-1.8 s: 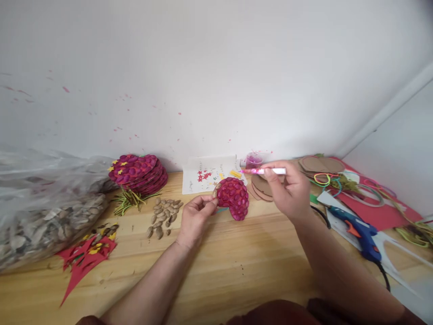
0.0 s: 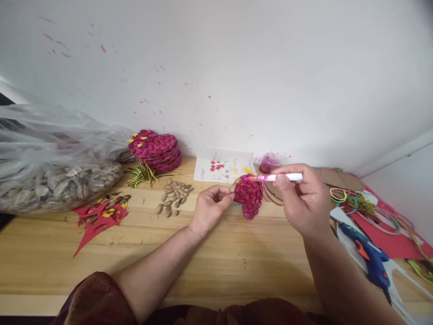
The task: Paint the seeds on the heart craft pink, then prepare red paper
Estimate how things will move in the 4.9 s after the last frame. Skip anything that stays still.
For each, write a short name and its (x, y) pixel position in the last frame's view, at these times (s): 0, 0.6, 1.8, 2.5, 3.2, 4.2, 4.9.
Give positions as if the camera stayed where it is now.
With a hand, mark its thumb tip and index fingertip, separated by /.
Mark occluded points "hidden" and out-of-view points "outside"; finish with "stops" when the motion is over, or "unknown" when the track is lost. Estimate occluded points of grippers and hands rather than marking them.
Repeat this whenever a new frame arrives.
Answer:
white-handled paintbrush: (273, 178) (264, 187) (265, 189) (275, 185) (274, 185) stops
right hand: (278, 176)/(276, 173) (265, 190)/(264, 185) (265, 193)/(264, 188) (275, 187)/(275, 183) stops

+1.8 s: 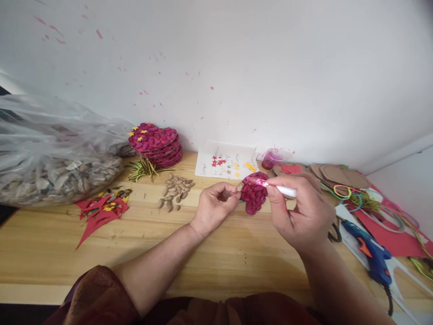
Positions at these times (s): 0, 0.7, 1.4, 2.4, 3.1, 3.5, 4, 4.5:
white-handled paintbrush: (269, 185) (280, 181) (279, 181) (275, 179) (277, 178) (277, 178) (269, 183) (267, 184)
right hand: (270, 189)/(269, 184) (279, 184)/(280, 179) (280, 183)/(282, 178) (278, 182)/(278, 178) (279, 180)/(279, 177) (280, 180)/(279, 177) (272, 187)/(268, 185) (271, 185)/(268, 183)

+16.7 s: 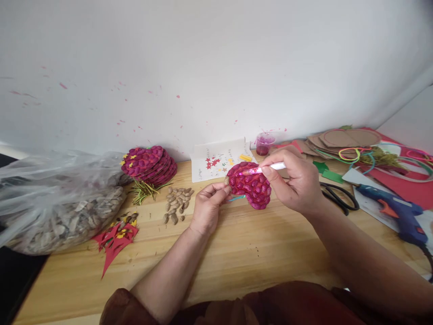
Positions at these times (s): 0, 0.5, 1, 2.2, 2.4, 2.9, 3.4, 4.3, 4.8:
white-handled paintbrush: (261, 169) (261, 169) (260, 169) (267, 165) (268, 167) (270, 169) (266, 171) (272, 160) (286, 129)
right hand: (265, 168)/(262, 169) (265, 169)/(261, 170) (263, 170)/(259, 170) (271, 165)/(270, 164) (271, 167)/(269, 167) (273, 169)/(271, 169) (268, 172)/(266, 172) (274, 160)/(273, 158) (290, 125)/(289, 125)

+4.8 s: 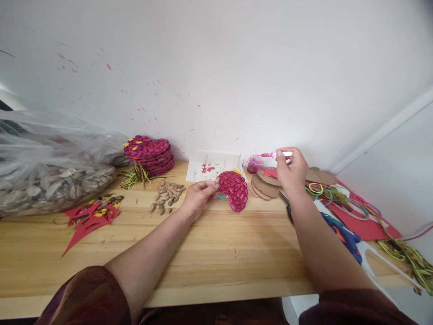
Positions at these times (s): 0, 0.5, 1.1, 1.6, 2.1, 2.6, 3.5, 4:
white-handled paintbrush: (274, 154) (257, 157) (259, 154) (259, 154) (270, 153) (250, 177) (253, 182) (255, 181)
left hand: (222, 184)/(218, 187) (223, 185)/(218, 187) (223, 185)/(218, 187) (224, 186)/(218, 187) (225, 185)/(219, 187) (229, 185)/(222, 186) (230, 189)/(225, 190) (231, 190)/(225, 190)
right hand: (278, 151)/(277, 152) (255, 155)/(258, 159) (258, 153)/(258, 154) (256, 152)/(257, 155) (274, 149)/(272, 151) (254, 177)/(252, 175) (255, 183)/(254, 180) (258, 182)/(256, 179)

